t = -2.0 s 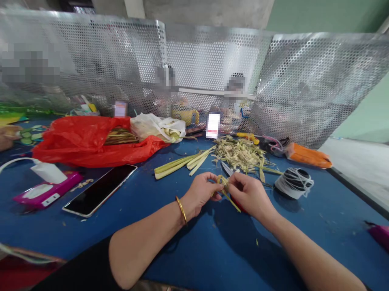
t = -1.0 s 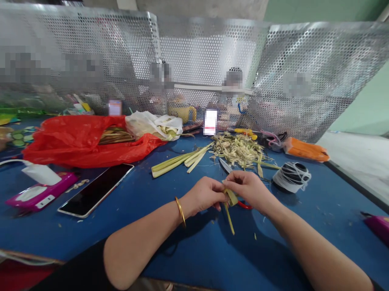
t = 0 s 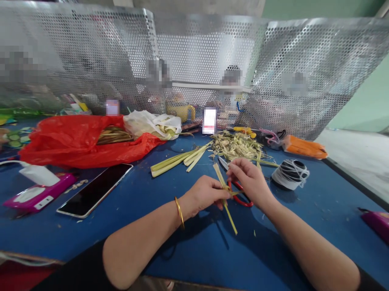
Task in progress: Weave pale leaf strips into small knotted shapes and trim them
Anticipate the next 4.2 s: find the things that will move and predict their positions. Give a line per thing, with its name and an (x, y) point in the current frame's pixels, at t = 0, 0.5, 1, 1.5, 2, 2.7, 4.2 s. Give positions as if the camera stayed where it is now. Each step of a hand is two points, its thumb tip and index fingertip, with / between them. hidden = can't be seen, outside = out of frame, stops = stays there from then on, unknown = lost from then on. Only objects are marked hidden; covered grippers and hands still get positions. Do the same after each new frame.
woven pale leaf strip knot: (227, 191) (221, 183) (216, 179) (218, 176) (216, 173) (219, 181) (225, 190)
left hand: (234, 195)/(230, 201) (230, 185)/(225, 188) (227, 184)/(219, 187) (226, 175)/(222, 179) (220, 168)/(219, 173) (230, 174)/(224, 183) (234, 188)/(233, 198)
right hand: (230, 165)/(231, 172) (228, 172)/(226, 174) (212, 199)/(212, 200) (213, 202)/(212, 205) (222, 179)/(227, 182) (227, 168)/(227, 175) (227, 171)/(223, 176)

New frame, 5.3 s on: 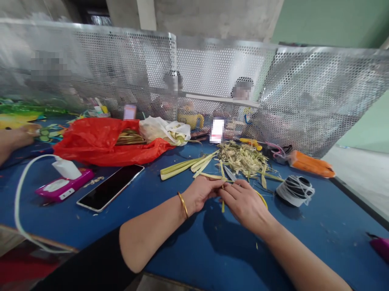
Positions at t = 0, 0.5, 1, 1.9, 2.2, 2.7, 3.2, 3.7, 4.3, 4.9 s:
woven pale leaf strip knot: (223, 181) (223, 183) (219, 183) (217, 183) (223, 188) (225, 197) (224, 197) (224, 193) (221, 182) (221, 185)
left hand: (231, 184)/(227, 183) (230, 181)/(227, 184) (229, 179)/(225, 183) (224, 179)/(220, 185) (226, 180)/(226, 190) (235, 197)/(229, 204) (230, 205)/(226, 216) (229, 211)/(233, 219) (224, 177)/(227, 182) (226, 180)/(229, 186)
right hand: (223, 197)/(219, 199) (221, 202)/(214, 199) (218, 202)/(209, 196) (228, 186)/(233, 199) (233, 181)/(231, 193) (228, 184)/(233, 197) (222, 192)/(224, 197) (227, 189)/(226, 196) (238, 174)/(222, 183) (226, 187)/(225, 194)

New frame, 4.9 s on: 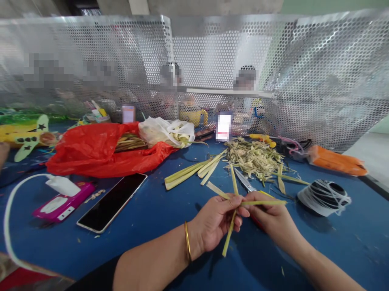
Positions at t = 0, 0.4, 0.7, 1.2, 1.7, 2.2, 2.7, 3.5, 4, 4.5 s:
woven pale leaf strip knot: (236, 200) (229, 194) (248, 197) (246, 206) (235, 189) (237, 189) (231, 196) (248, 229) (239, 202) (235, 202)
left hand: (242, 195)/(245, 201) (237, 190)/(238, 195) (251, 214)/(252, 199) (250, 205)/(254, 208) (237, 186)/(244, 191) (239, 192)/(244, 191) (238, 192)/(236, 195) (253, 226)/(249, 246) (237, 202)/(248, 207) (247, 199)/(249, 201)
right hand: (242, 204)/(241, 211) (244, 202)/(238, 191) (258, 188)/(254, 193) (253, 192)/(250, 198) (241, 202)/(249, 217) (246, 196)/(253, 212) (237, 213)/(245, 224) (247, 200)/(252, 210) (248, 209)/(243, 208) (238, 221)/(227, 216)

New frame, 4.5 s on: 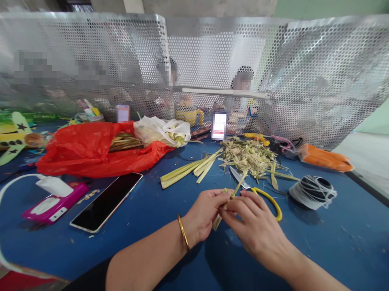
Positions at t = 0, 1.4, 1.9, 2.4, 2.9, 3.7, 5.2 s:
woven pale leaf strip knot: (229, 198) (232, 200) (233, 197) (222, 187) (235, 198) (231, 197) (232, 201)
left hand: (240, 194)/(242, 197) (239, 197)/(239, 196) (240, 195)/(241, 194) (228, 191)/(225, 188) (237, 203)/(241, 201) (232, 194)/(229, 192) (235, 200)/(228, 198)
right hand: (231, 215)/(221, 212) (234, 205)/(235, 213) (239, 198)/(241, 206) (239, 199)/(235, 200) (242, 197)/(240, 203) (240, 203)/(238, 203) (240, 204)/(241, 210)

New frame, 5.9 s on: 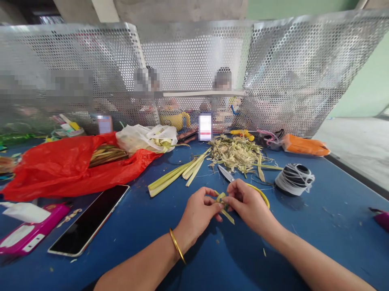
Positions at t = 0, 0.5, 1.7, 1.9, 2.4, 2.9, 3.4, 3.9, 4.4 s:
woven pale leaf strip knot: (224, 202) (232, 214) (222, 200) (215, 194) (217, 193) (217, 197) (214, 192) (213, 192) (219, 200)
left hand: (226, 203)/(219, 197) (235, 220)/(234, 229) (229, 201)/(228, 207) (223, 195)/(223, 200) (225, 195)/(224, 202) (223, 193)/(223, 199) (218, 185)/(220, 193) (220, 188)/(215, 194) (223, 189)/(223, 203)
right hand: (225, 198)/(228, 196) (226, 193)/(232, 200) (231, 186)/(233, 193) (229, 195)/(222, 191) (222, 210)/(217, 209) (220, 231)/(211, 228) (224, 194)/(227, 198) (223, 199)/(235, 211) (223, 188)/(229, 198)

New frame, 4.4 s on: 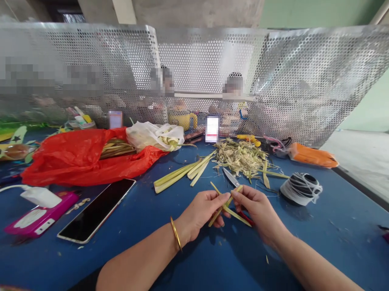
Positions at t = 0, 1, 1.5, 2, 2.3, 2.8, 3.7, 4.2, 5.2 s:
woven pale leaf strip knot: (225, 203) (231, 218) (221, 192) (224, 195) (224, 199) (219, 192) (225, 202) (221, 194) (225, 206)
left hand: (230, 192)/(229, 206) (239, 215)/(232, 233) (224, 186)/(229, 193) (235, 197)/(231, 196) (234, 198)/(229, 197) (223, 185)/(225, 193) (233, 196)/(232, 204) (223, 184)/(228, 196) (234, 203)/(234, 209)
right hand: (231, 191)/(235, 202) (227, 202)/(232, 209) (237, 203)/(225, 195) (225, 219)/(221, 225) (223, 227)/(219, 235) (230, 198)/(229, 198) (235, 187)/(235, 197) (233, 188)/(230, 192) (233, 199)/(229, 204)

